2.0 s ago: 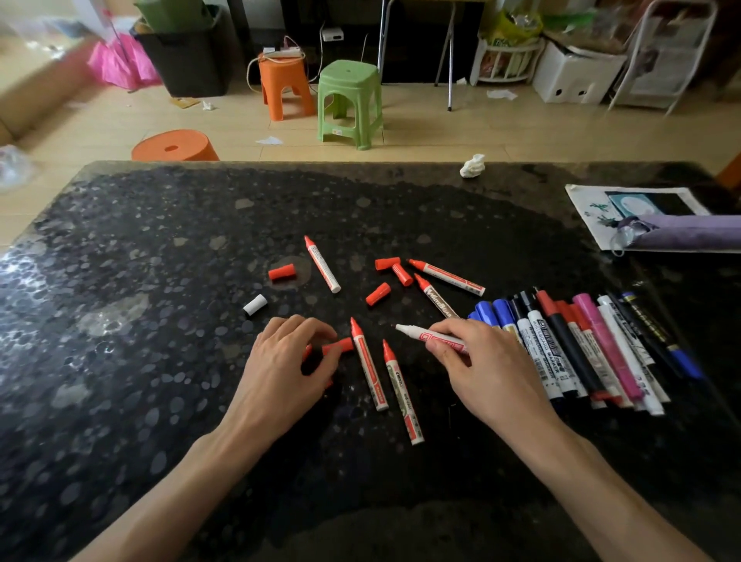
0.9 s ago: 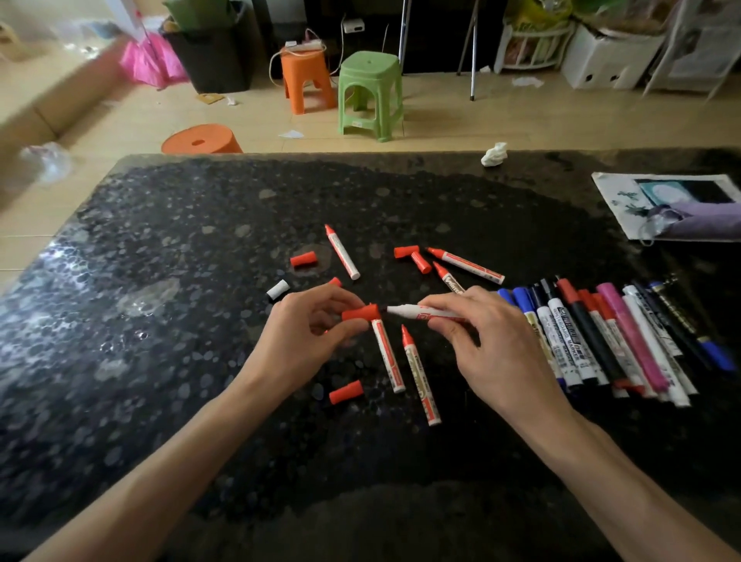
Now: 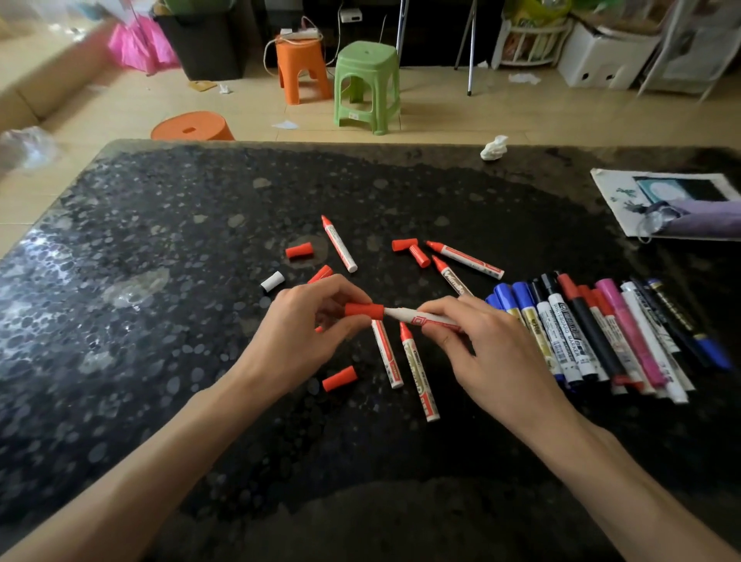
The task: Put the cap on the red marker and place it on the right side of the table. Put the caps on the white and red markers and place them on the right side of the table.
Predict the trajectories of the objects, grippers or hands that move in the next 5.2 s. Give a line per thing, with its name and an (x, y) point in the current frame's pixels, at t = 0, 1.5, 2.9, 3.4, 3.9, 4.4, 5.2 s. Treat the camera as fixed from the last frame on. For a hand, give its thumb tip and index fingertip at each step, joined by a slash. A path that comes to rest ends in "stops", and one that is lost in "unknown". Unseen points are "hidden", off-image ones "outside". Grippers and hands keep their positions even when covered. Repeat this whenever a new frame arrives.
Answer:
white marker: (421, 317) (459, 342) (459, 342) (459, 342) (459, 342) (459, 342) (407, 301)
white marker cap: (272, 282) (272, 282) (272, 282) (272, 282) (272, 282) (272, 282) (337, 306)
red whiteboard marker: (455, 280) (463, 280) (395, 313) (437, 337) (618, 325) (626, 339) (626, 339)
red marker cap: (365, 311) (343, 318) (354, 317) (384, 324) (596, 289) stops
left hand: (371, 320)/(371, 305) (339, 323)/(345, 315) (350, 317)/(365, 305) (382, 329)/(395, 307) (360, 314)/(377, 298) (276, 299)/(265, 270) (349, 314)/(348, 303)
right hand: (425, 320)/(416, 310) (481, 293)/(491, 282) (432, 313)/(406, 298) (419, 338)/(417, 330) (610, 315)/(620, 311) (459, 332)/(469, 314) (414, 314)/(411, 308)

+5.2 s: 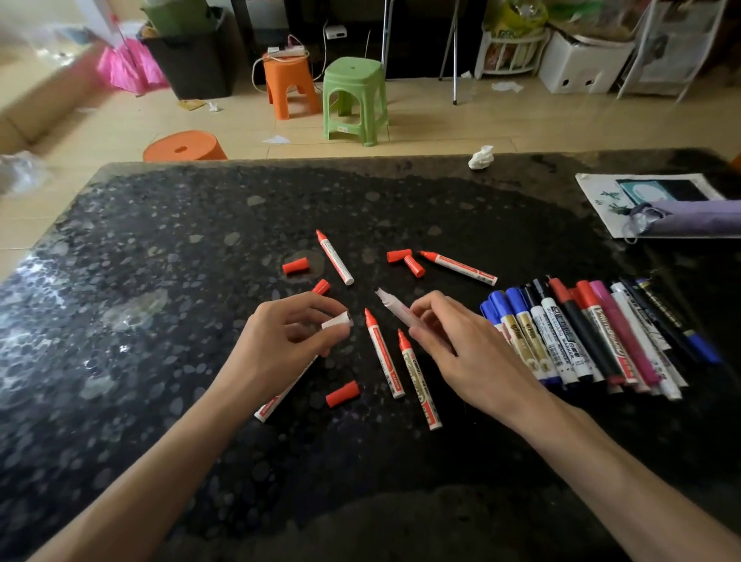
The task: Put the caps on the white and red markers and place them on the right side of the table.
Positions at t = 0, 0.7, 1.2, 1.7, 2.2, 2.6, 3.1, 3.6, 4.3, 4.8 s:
white marker: (404, 313) (398, 326) (396, 329) (423, 325) (563, 313) (619, 314) (600, 301) (597, 326) stops
white marker cap: (336, 321) (352, 330) (353, 329) (365, 325) (515, 282) (576, 287) stops
red marker with yellowish label: (419, 380) (419, 380) (419, 380) (419, 380) (419, 380) (419, 380) (419, 380) (419, 380) (390, 337) (386, 346)
red marker cap: (343, 394) (343, 394) (343, 394) (343, 394) (343, 394) (343, 394) (343, 394) (355, 464) (332, 353) (345, 351)
left hand: (348, 327)/(346, 317) (363, 337)/(364, 324) (362, 335)/(368, 315) (373, 336)/(377, 315) (428, 338)/(437, 311) (436, 332)/(450, 315) (392, 321)/(405, 308) (363, 503)/(348, 447) (332, 361)/(338, 350) (346, 357)/(353, 344)
right hand: (411, 325)/(407, 319) (412, 326)/(395, 315) (414, 328)/(398, 316) (417, 333)/(411, 317) (543, 321)/(549, 316) (586, 312)/(605, 311) (556, 304)/(565, 296) (419, 347)/(430, 338) (391, 346)/(387, 339) (395, 349)/(381, 333)

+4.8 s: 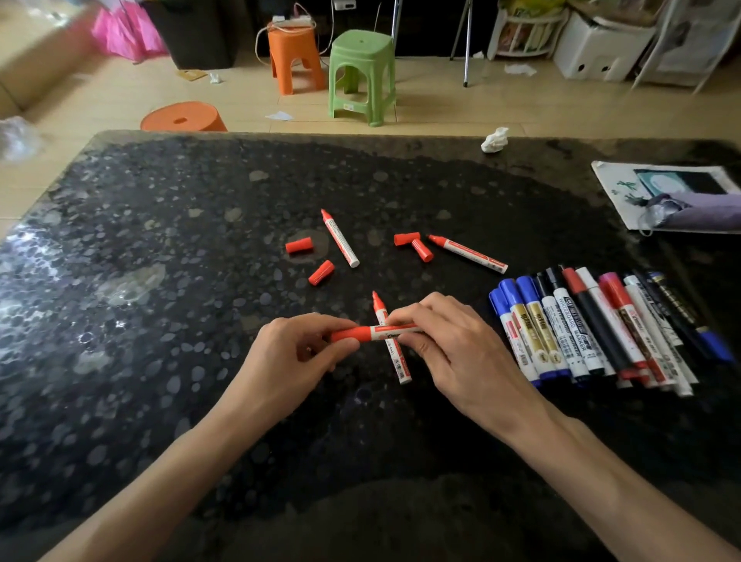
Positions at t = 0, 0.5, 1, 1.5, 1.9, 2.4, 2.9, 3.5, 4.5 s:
red marker with yellowish label: (394, 331) (392, 341) (483, 317) (546, 324) (542, 327) stops
red marker cap: (351, 335) (354, 342) (445, 284) (534, 284) (516, 287) stops
red marker with white barrel: (394, 344) (394, 344) (394, 344) (394, 344) (394, 344) (392, 331) (419, 320) (417, 316) (407, 319)
red marker cap: (321, 272) (321, 272) (321, 272) (321, 272) (321, 272) (321, 272) (321, 271) (340, 302) (361, 317)
left hand: (352, 341)/(360, 328) (358, 346)/(370, 328) (391, 309)/(396, 272) (391, 307)/(402, 291) (339, 318)/(343, 302) (315, 343)/(295, 344) (328, 278)/(314, 270) (340, 311)/(344, 301) (359, 321)/(368, 311)
right hand: (403, 334)/(389, 317) (406, 345)/(389, 330) (474, 317)/(481, 313) (548, 298)/(562, 299) (487, 306)/(497, 294) (384, 342)/(397, 326) (421, 333)/(428, 320) (439, 326)/(427, 315) (424, 328)/(408, 305)

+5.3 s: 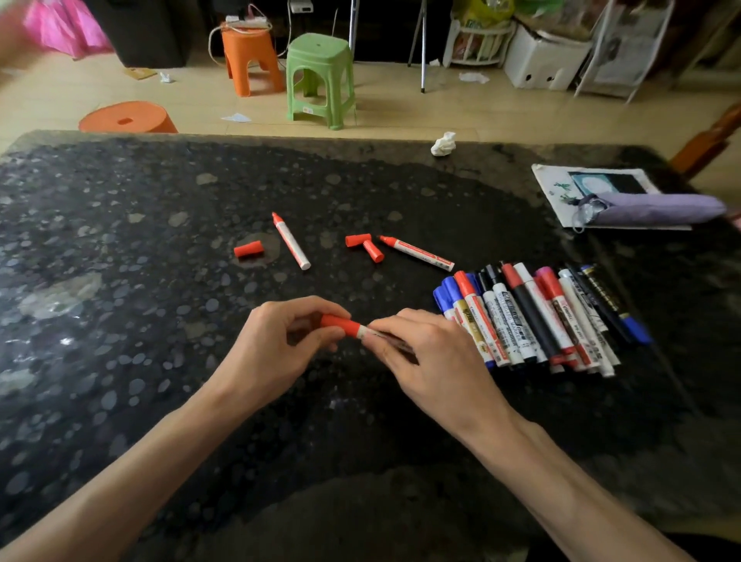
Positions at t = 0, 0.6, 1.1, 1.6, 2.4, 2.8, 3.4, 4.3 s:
red marker with white barrel: (382, 338) (498, 304) (481, 308) (489, 322) stops
red marker cap: (339, 324) (486, 276) (470, 282) stops
red marker with white barrel: (418, 253) (418, 253) (418, 253) (418, 253) (394, 242) (389, 230) (365, 274) (346, 334)
red marker cap: (373, 250) (373, 250) (373, 250) (373, 250) (384, 249) (380, 254) (351, 280) (299, 330)
red marker with white barrel: (231, 356) (231, 356) (231, 356) (231, 356) (227, 298) (234, 300) (238, 338) hidden
left hand: (335, 329)/(346, 316) (355, 339)/(369, 317) (327, 318)/(337, 300) (273, 357)/(249, 327) (247, 304)/(242, 304) (251, 306)/(248, 305) (240, 349)/(236, 336) (279, 337)/(290, 329)
right hand: (366, 335)/(363, 326) (495, 283)/(499, 295) (480, 281)/(490, 280) (371, 308)/(378, 290) (406, 244)/(413, 229) (397, 234)/(401, 223) (344, 285)/(355, 284) (347, 341)/(332, 306)

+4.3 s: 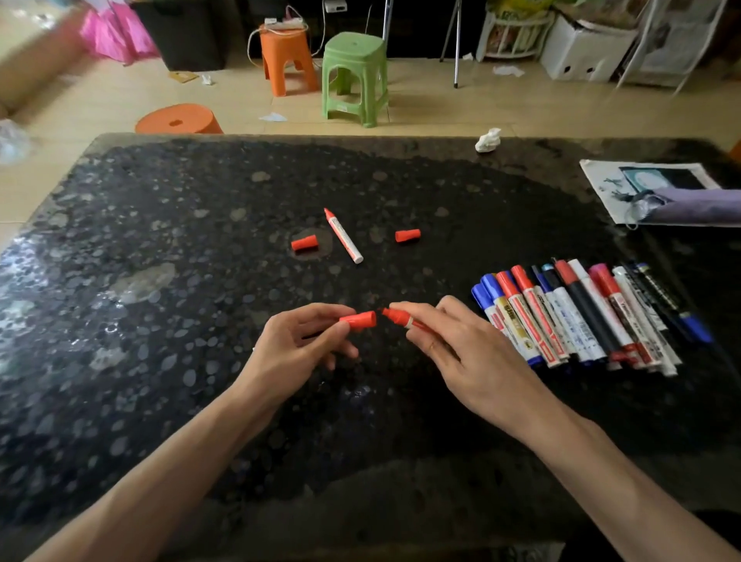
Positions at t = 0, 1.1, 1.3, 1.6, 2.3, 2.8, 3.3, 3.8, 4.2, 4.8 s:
red marker with white barrel: (415, 323) (408, 335) (408, 334) (432, 320) (573, 307) (566, 321) stops
red marker cap: (359, 320) (375, 333) (377, 333) (396, 315) (541, 279) stops
red marker with white barrel: hidden (293, 340) (293, 340) (293, 340) (293, 340) (293, 340) (312, 332) (358, 336) (358, 339) (364, 342)
red marker cap: (408, 235) (408, 235) (408, 235) (408, 235) (408, 235) (408, 235) (406, 241) (449, 317) (439, 323) (416, 334)
left hand: (344, 326)/(353, 319) (374, 335)/(390, 327) (376, 334)/(393, 327) (398, 319)/(413, 306) (410, 308)/(421, 292) (351, 316)/(346, 298) (314, 337)/(315, 325) (361, 340)/(364, 333) (364, 344)/(370, 338) (374, 344)/(385, 335)
right hand: (412, 330)/(395, 297) (413, 345)/(400, 319) (413, 346)/(402, 320) (431, 332)/(422, 307) (560, 295)/(570, 290) (461, 290)/(467, 269) (409, 244)/(406, 228) (446, 322)/(431, 300) (439, 331)/(434, 311) (418, 342)/(409, 317)

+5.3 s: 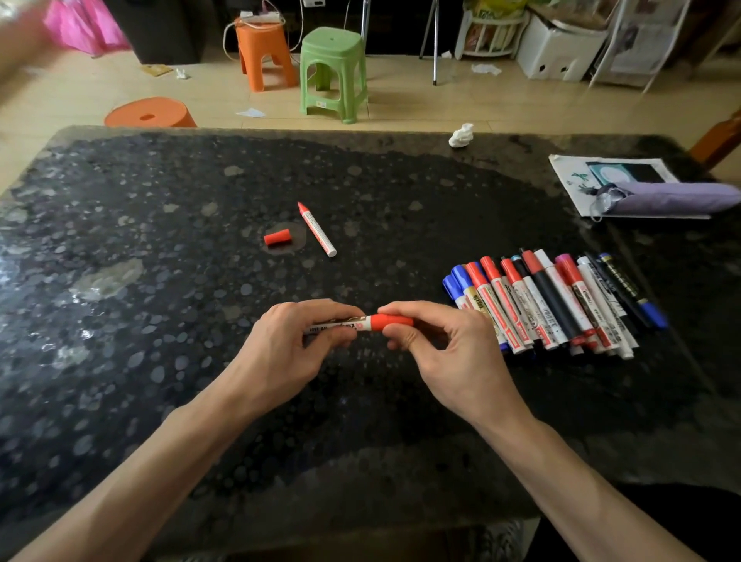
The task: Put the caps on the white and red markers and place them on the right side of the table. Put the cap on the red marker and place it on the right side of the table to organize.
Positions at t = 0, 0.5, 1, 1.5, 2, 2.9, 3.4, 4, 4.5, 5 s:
red marker with white barrel: (342, 326) (348, 326) (383, 307) (536, 292) (517, 296) (517, 302) stops
red marker cap: (391, 322) (395, 323) (410, 287) (524, 258) (502, 264) stops
red marker with white barrel: (317, 229) (317, 229) (317, 229) (317, 229) (317, 229) (317, 229) (355, 259) (413, 310) (399, 313) (402, 318)
red marker cap: (277, 238) (277, 238) (277, 238) (277, 238) (277, 238) (266, 236) (274, 255) (332, 306) (341, 312) (359, 313)
left hand: (347, 329)/(366, 318) (354, 328)/(373, 309) (383, 314)/(384, 289) (389, 306)/(402, 288) (375, 293)/(390, 279) (270, 238)/(264, 239) (278, 265)/(274, 260) (331, 317)/(335, 304) (340, 323)/(345, 308) (358, 315)/(368, 309)
right hand: (388, 325)/(383, 301) (393, 326)/(386, 303) (386, 313)/(384, 301) (526, 277)/(526, 282) (516, 278)/(529, 262) (312, 250)/(336, 229) (364, 268)/(364, 262) (430, 319)/(412, 301) (415, 316)/(396, 298) (419, 327)/(402, 297)

